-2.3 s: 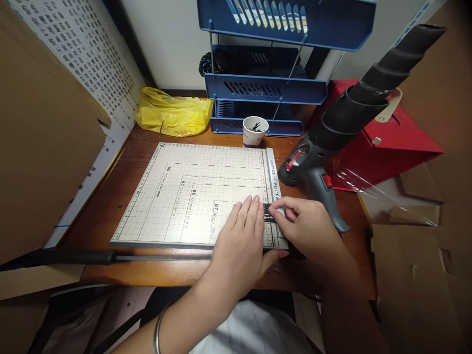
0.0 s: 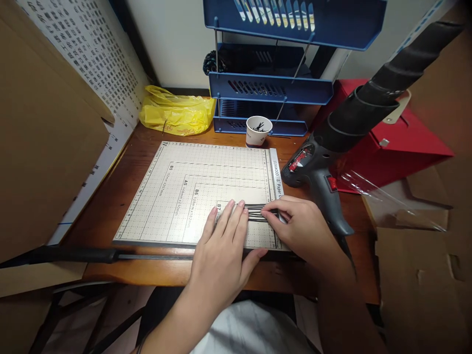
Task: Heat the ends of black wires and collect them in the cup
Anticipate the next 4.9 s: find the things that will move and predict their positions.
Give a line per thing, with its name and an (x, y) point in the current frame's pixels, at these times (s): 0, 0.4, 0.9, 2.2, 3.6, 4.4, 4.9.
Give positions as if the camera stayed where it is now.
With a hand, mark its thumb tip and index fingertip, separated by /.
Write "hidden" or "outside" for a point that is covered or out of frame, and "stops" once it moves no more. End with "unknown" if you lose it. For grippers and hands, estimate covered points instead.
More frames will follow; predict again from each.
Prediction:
left hand: (265, 246)/(249, 210) (266, 246)/(251, 209) (273, 251)/(254, 210) (273, 248)/(256, 209) (290, 264)/(270, 214) (289, 264)/(273, 215) (291, 266)/(274, 214)
right hand: (267, 211)/(263, 216) (268, 211)/(264, 215) (273, 202)/(269, 205) (275, 216)/(273, 214) (284, 209)/(279, 213) (288, 207)/(285, 210) (286, 203)/(283, 206)

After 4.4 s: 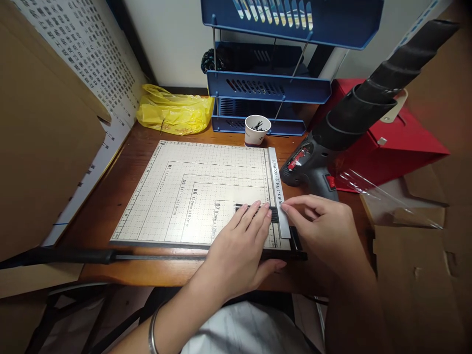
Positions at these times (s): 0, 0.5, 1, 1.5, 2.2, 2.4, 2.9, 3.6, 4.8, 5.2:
left hand: (288, 263)/(272, 213) (290, 264)/(273, 213) (293, 260)/(274, 211) (294, 262)/(275, 211) (280, 250)/(261, 204) (282, 252)/(261, 206) (282, 252)/(261, 207) (282, 254)/(263, 207) (249, 243)/(252, 198) (249, 216)/(253, 210)
right hand: (287, 205)/(283, 209) (285, 201)/(282, 204) (284, 203)/(280, 206) (283, 201)/(278, 205) (281, 213)/(278, 209) (277, 224)/(273, 226) (278, 221)/(274, 226) (276, 208)/(270, 208) (263, 227)/(267, 204) (263, 226)/(268, 204)

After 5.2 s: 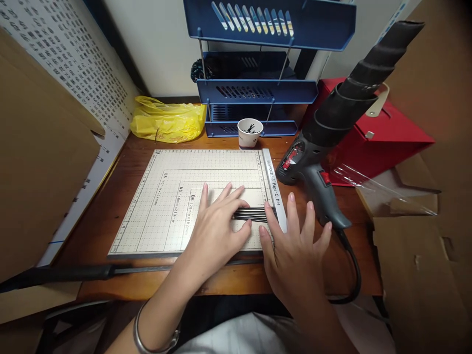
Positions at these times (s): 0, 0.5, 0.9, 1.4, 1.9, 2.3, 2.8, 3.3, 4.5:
left hand: (248, 218)/(251, 212) (251, 223)/(252, 211) (264, 253)/(254, 210) (248, 243)/(254, 210) (245, 234)/(254, 207) (249, 205)/(251, 212) (250, 208)/(251, 216) (241, 209)/(241, 215) (272, 270)/(252, 212)
right hand: (263, 227)/(266, 205) (264, 229)/(266, 206) (267, 229)/(266, 205) (244, 238)/(255, 208) (253, 233)/(258, 206) (252, 232)/(258, 206) (252, 232)/(258, 206) (252, 232)/(258, 206) (260, 235)/(258, 206)

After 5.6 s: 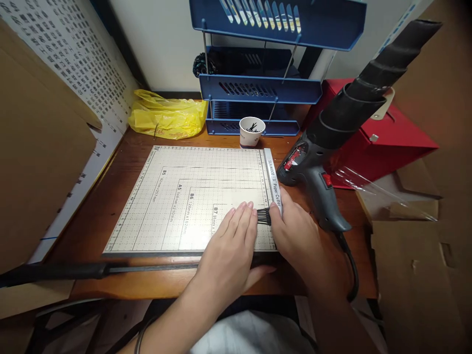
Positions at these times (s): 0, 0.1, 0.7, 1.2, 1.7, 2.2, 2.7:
left hand: (278, 264)/(257, 212) (277, 263)/(258, 211) (269, 261)/(257, 211) (268, 259)/(257, 211) stops
right hand: (275, 202)/(273, 187) (270, 201)/(274, 187) (277, 199)/(271, 189) (270, 201)/(271, 182) (269, 206)/(271, 180) (272, 217)/(280, 192) (274, 207)/(269, 196)

